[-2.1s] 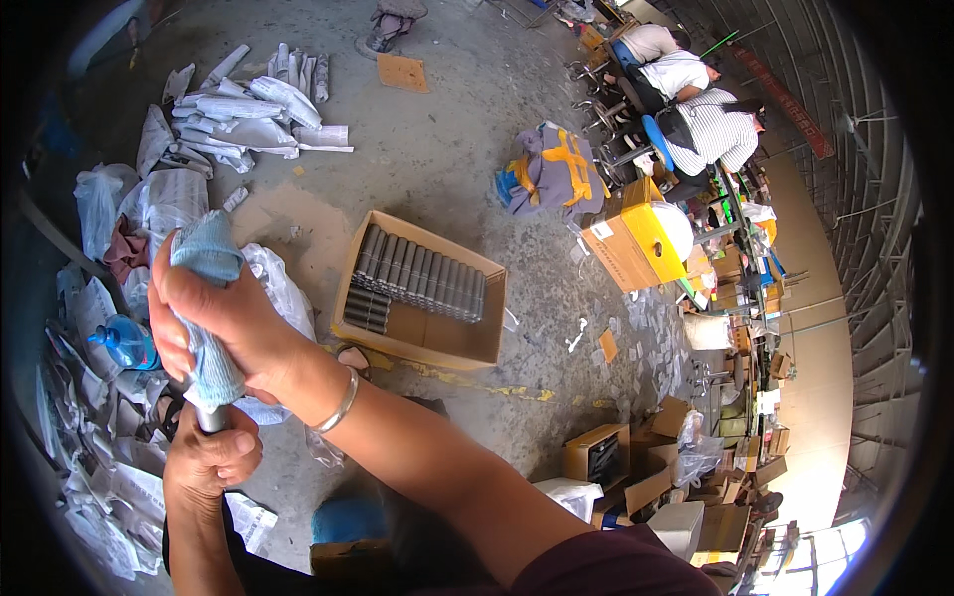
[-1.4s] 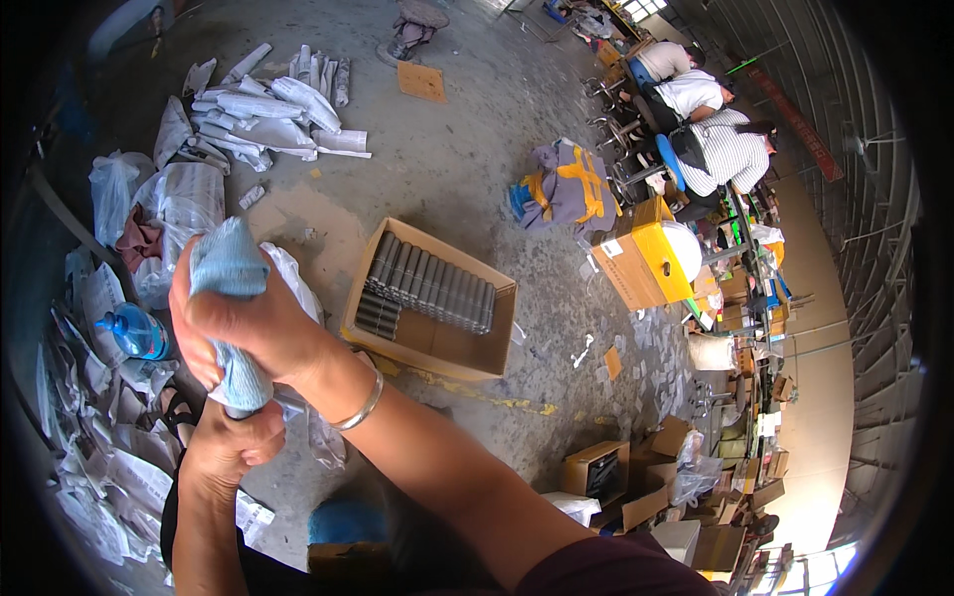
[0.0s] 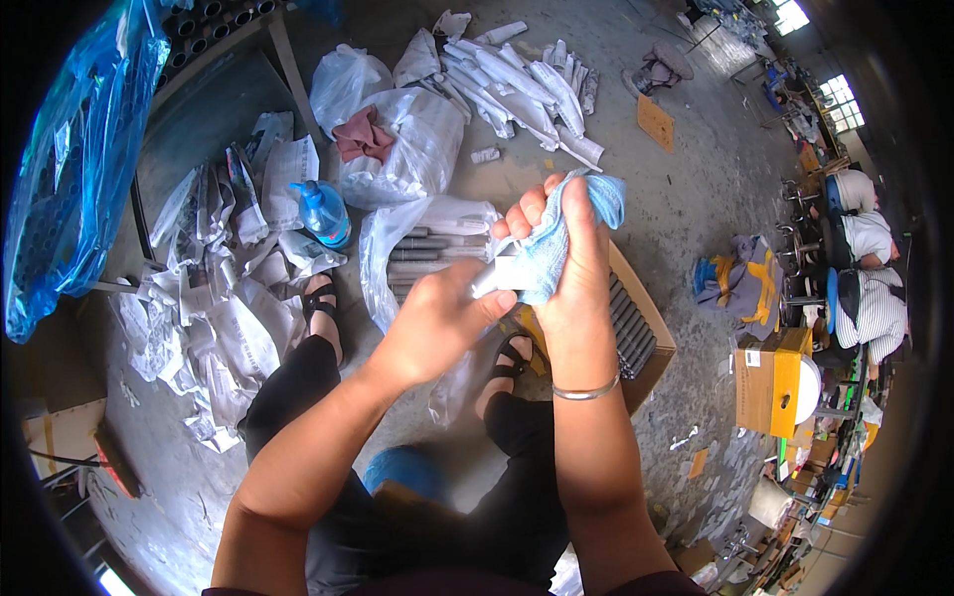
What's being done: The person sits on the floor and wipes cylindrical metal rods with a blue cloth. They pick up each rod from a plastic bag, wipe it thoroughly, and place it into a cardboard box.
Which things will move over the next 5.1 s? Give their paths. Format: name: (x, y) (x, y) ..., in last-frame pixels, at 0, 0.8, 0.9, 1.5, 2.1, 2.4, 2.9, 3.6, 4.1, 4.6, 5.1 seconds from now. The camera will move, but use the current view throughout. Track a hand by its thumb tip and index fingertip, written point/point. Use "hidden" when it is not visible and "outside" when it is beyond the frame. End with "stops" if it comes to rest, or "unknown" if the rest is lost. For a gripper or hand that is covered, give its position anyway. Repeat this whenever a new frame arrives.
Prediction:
silver metal cylinder: (525, 268) (449, 238) (433, 246) (392, 287) (384, 311) (371, 270) (373, 298) (363, 272) (369, 285) (372, 277) (384, 285)
light blue cloth: (558, 235) (460, 238) (440, 247) (406, 318) (407, 342) (391, 293) (394, 316) (396, 302) (381, 304) (388, 294) (402, 302)
left hand: (510, 301)/(488, 295) (429, 217)/(422, 182) (411, 201)/(412, 178) (364, 190)/(387, 209) (323, 199)/(369, 181) (328, 180)/(345, 187) (347, 190)/(373, 166) (290, 194)/(353, 172) (349, 197)/(371, 187) (355, 191)/(363, 206) (359, 196)/(376, 189)
right hand: (588, 185)/(551, 189) (447, 251)/(470, 229) (447, 255)/(460, 241) (391, 359)/(393, 346) (387, 381)/(391, 364) (412, 304)/(428, 288) (380, 346)/(392, 318) (383, 341)/(401, 313) (377, 343)/(393, 325) (409, 313)/(422, 295) (395, 335)/(411, 317)

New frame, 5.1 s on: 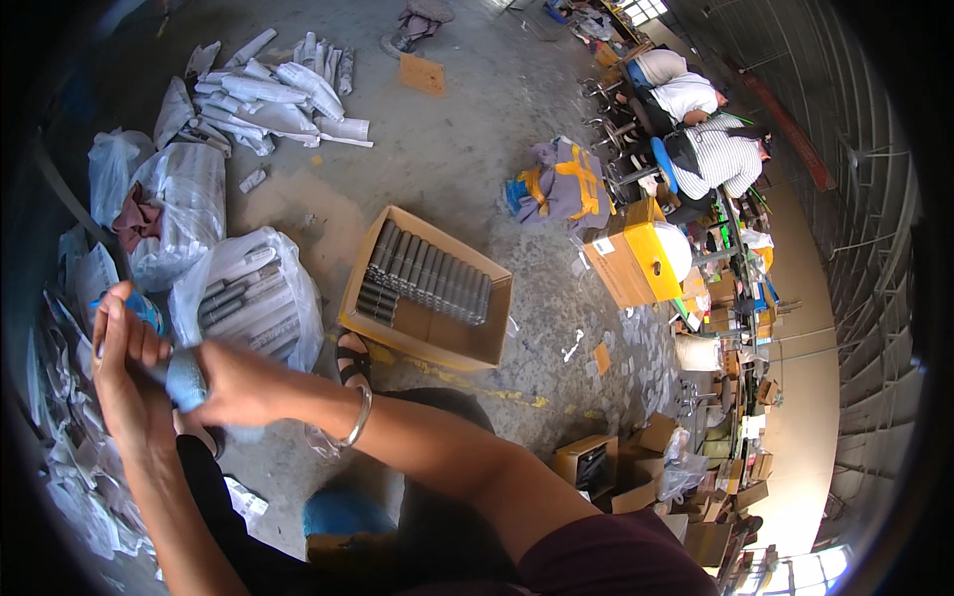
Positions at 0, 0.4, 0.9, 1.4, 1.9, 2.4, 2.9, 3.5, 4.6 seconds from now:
silver metal cylinder: (164, 374) (157, 438) (149, 410) (162, 294) (102, 297) (137, 265) (160, 254) (212, 254) (264, 264)
light blue cloth: (188, 380) (212, 458) (188, 423) (217, 352) (244, 344) (278, 291) (285, 280) (281, 259) (293, 271)
left hand: (106, 306)/(121, 288) (90, 424)/(104, 362) (81, 345)/(102, 310) (176, 311)/(195, 298) (89, 301)/(120, 265) (132, 293)/(164, 250) (186, 321)/(189, 258) (237, 348)/(230, 284) (248, 345)/(261, 316)
right hand: (198, 414)/(203, 389) (219, 505)/(209, 481) (187, 468)/(190, 442) (187, 374)/(178, 346) (219, 362)/(232, 350) (254, 253)/(256, 270) (266, 237)/(264, 253) (280, 217)/(255, 217) (280, 231)/(259, 213)

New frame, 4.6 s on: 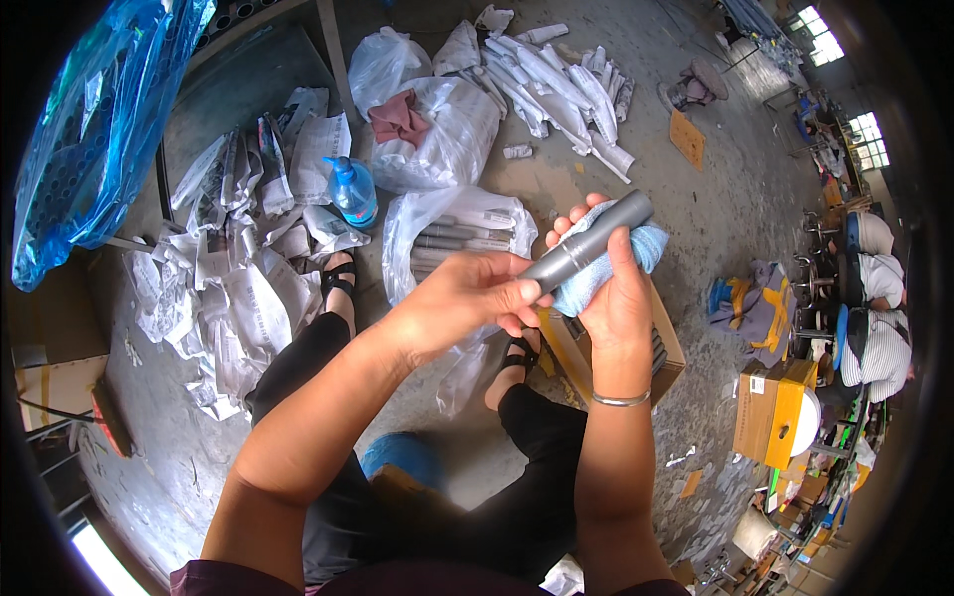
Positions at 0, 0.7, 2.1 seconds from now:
silver metal cylinder: (586, 244) (575, 226) (536, 199)
light blue cloth: (604, 265) (604, 252) (584, 260)
left hand: (540, 298)/(546, 280) (529, 273)/(554, 270) (521, 274)/(517, 243)
right hand: (624, 232)/(591, 200) (637, 222)/(578, 194) (578, 234)/(581, 227)

